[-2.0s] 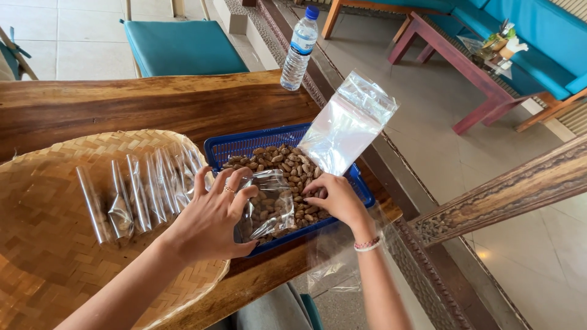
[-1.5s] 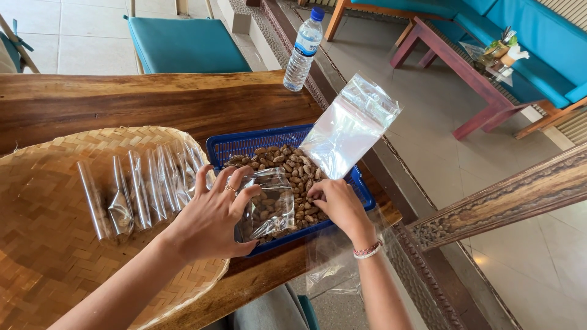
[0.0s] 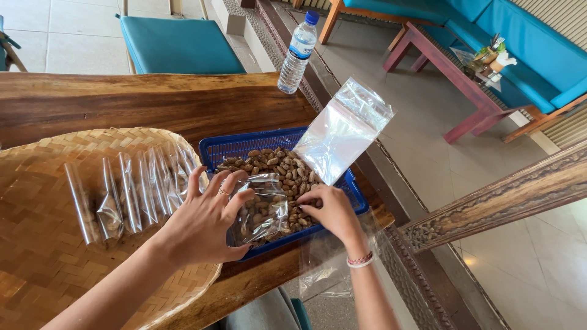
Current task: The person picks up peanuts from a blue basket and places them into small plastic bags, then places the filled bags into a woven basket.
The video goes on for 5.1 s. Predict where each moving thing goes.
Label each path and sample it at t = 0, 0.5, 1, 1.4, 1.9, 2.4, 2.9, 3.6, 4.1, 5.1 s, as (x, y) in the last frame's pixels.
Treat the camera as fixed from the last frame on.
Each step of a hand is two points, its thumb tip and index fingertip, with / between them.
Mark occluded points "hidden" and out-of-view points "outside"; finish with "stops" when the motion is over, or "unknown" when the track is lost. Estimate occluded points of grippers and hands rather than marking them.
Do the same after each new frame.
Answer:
right hand: (305, 209)/(300, 202) (291, 209)/(289, 202) (297, 197)/(293, 187) (267, 215)/(265, 209) (289, 195)/(284, 191) (291, 216)/(287, 212) (289, 216)/(288, 215) (278, 206)/(271, 197) (268, 203)/(265, 200) (306, 213)/(302, 207)

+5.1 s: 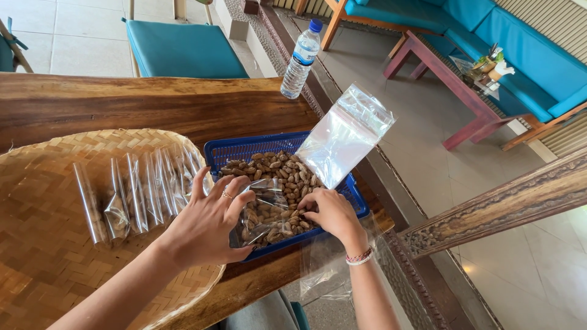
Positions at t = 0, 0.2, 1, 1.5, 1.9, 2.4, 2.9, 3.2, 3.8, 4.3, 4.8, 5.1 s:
peanut in shell: hidden hidden hidden hidden hidden hidden (297, 193) (272, 204) hidden hidden hidden hidden
right hand: (306, 216)/(302, 210) (307, 214)/(303, 209) (263, 205)/(260, 200) (254, 203)/(257, 201) (305, 188)/(299, 182) (310, 206)/(310, 199) (304, 197)/(302, 193) (282, 206)/(281, 202) (255, 206)/(258, 204) (318, 189)/(314, 185) (309, 202)/(307, 193) (308, 202)/(304, 197)

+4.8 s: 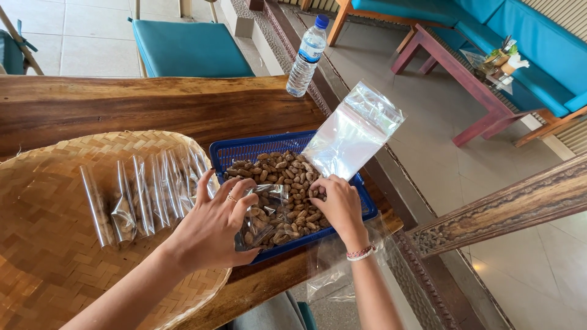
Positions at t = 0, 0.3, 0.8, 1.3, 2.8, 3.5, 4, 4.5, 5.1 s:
right hand: (314, 202)/(312, 193) (313, 202)/(310, 197) (288, 201)/(283, 191) (258, 206)/(258, 196) (288, 209)/(285, 198) (290, 203)/(284, 193) (320, 220)/(315, 212) (318, 219)/(319, 214) (304, 209)/(303, 200)

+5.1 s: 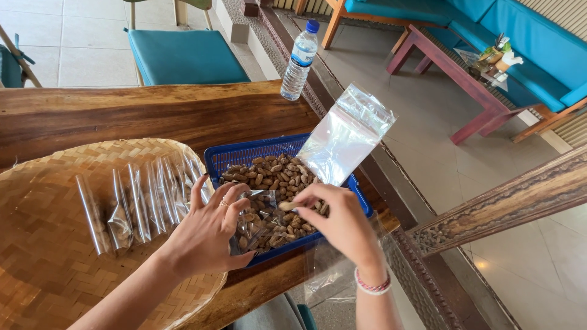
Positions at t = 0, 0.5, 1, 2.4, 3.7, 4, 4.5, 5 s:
peanut in shell: hidden hidden hidden hidden hidden (314, 199) (263, 213) hidden
right hand: (297, 211)/(296, 203) (254, 216)/(258, 201) (321, 204)/(317, 188) (251, 211)/(252, 202) (325, 214)/(325, 208) (313, 206)/(314, 199) (266, 217)/(268, 205) (250, 220)/(254, 209)

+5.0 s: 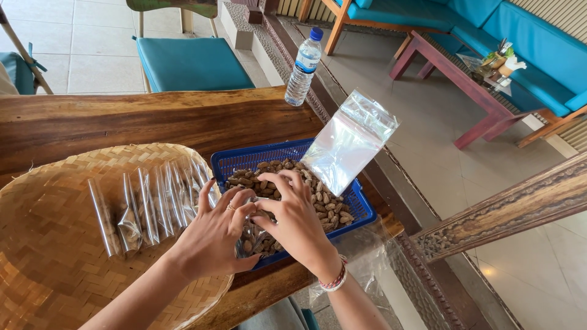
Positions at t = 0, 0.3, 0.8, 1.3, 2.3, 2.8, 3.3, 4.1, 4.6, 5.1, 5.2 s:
right hand: (255, 220)/(258, 210) (253, 220)/(255, 208) (256, 222)/(255, 211) (308, 202)/(304, 189) (304, 213)/(303, 210) (302, 212)/(302, 210) (301, 212)/(297, 206) (257, 220)/(259, 212) (281, 209)/(278, 199) (313, 207)/(311, 200) (312, 213)/(309, 206)

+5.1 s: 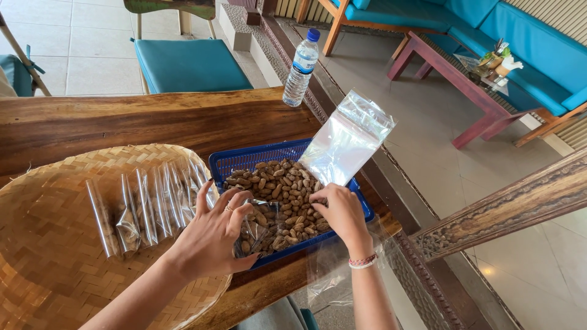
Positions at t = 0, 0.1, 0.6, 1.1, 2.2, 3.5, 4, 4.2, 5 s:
small clear plastic bag: (257, 228) (257, 228) (257, 228) (257, 228) (254, 231) (251, 188) (257, 194) (258, 189) (261, 195)
left hand: (261, 260)/(251, 205) (261, 260)/(251, 206) (261, 261)/(250, 206) (262, 260)/(250, 206) (262, 259)/(250, 205) (257, 220)/(209, 234) (252, 248)/(239, 182) (255, 249)/(223, 165) (227, 230)/(210, 191)
right hand: (314, 207)/(311, 199) (313, 212)/(310, 205) (312, 215)/(309, 208) (313, 205)/(312, 201) (255, 217)/(258, 207) (268, 236)/(259, 195) (244, 236)/(259, 175) (261, 217)/(266, 173) (286, 203)/(273, 175)

